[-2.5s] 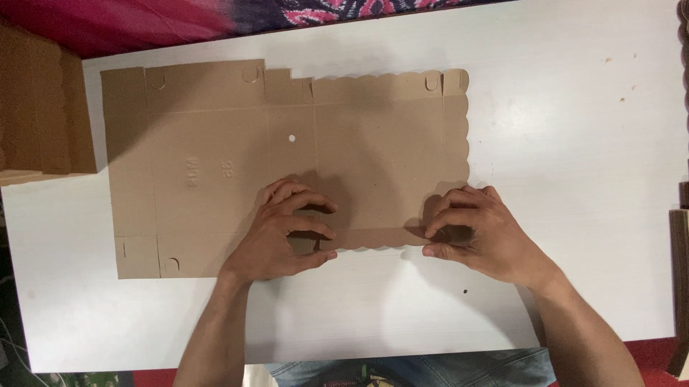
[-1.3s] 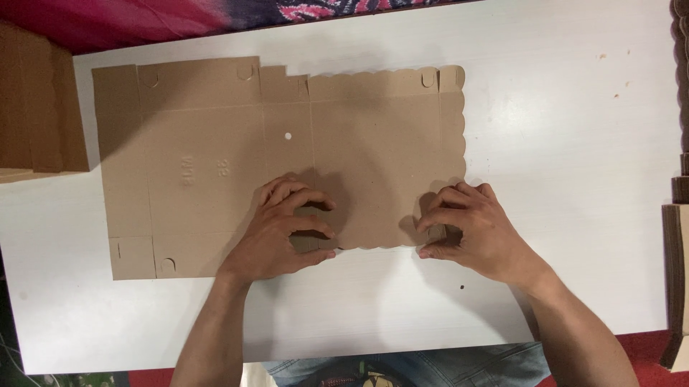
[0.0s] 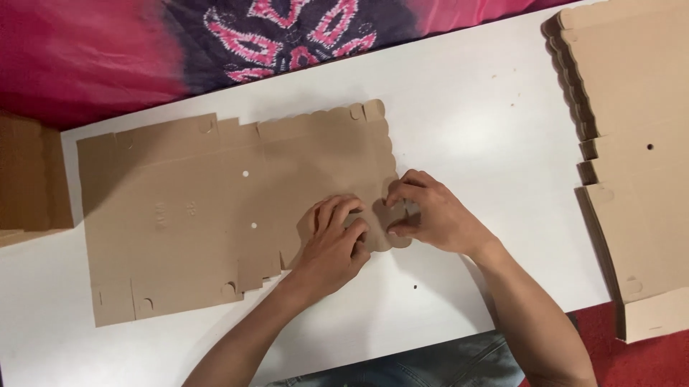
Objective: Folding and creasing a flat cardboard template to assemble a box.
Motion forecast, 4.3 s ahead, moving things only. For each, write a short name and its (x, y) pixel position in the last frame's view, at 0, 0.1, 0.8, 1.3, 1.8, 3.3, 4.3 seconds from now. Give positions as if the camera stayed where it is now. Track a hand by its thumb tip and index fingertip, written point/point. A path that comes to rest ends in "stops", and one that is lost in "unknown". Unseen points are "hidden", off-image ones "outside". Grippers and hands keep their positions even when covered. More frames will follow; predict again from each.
flat brown cardboard box template: (239, 206) (239, 208) (237, 214) (238, 214) (250, 215) stops
left hand: (362, 245)/(360, 245) (364, 242)/(362, 243) (372, 235)/(379, 222) (375, 236)/(375, 223) (384, 245)/(382, 238) (404, 261)/(389, 234) (400, 248)/(388, 231)
right hand: (393, 235)/(390, 211) (392, 238)/(390, 209) (402, 260)/(385, 216) (405, 256)/(387, 216) (413, 267)/(392, 221) (410, 269)/(394, 220) (402, 256)/(407, 241)

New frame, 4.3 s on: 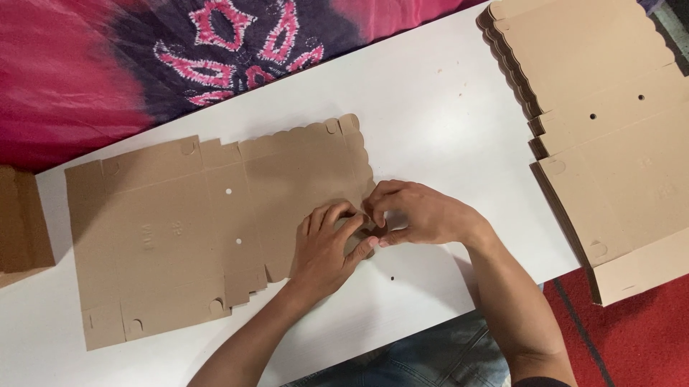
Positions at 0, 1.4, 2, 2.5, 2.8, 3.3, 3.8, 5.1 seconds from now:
right hand: (375, 246)/(379, 232) (373, 224)/(375, 221) (375, 225)/(380, 218) (378, 223)/(379, 217) (378, 222)/(379, 217) (377, 230)/(373, 222) (386, 229)/(370, 215) (383, 233)/(373, 219)

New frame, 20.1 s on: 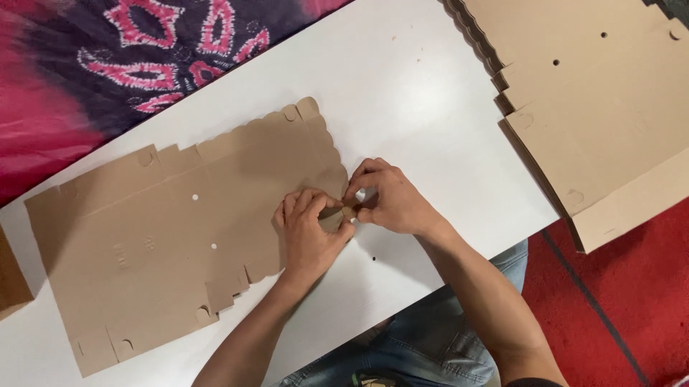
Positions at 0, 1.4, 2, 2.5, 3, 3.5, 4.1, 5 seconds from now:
flat brown cardboard box template: (194, 231) (226, 222) stops
left hand: (346, 222)/(339, 212) (381, 226)/(372, 216) stops
right hand: (358, 215)/(344, 201) (390, 220)/(382, 208) (388, 218)/(384, 209) stops

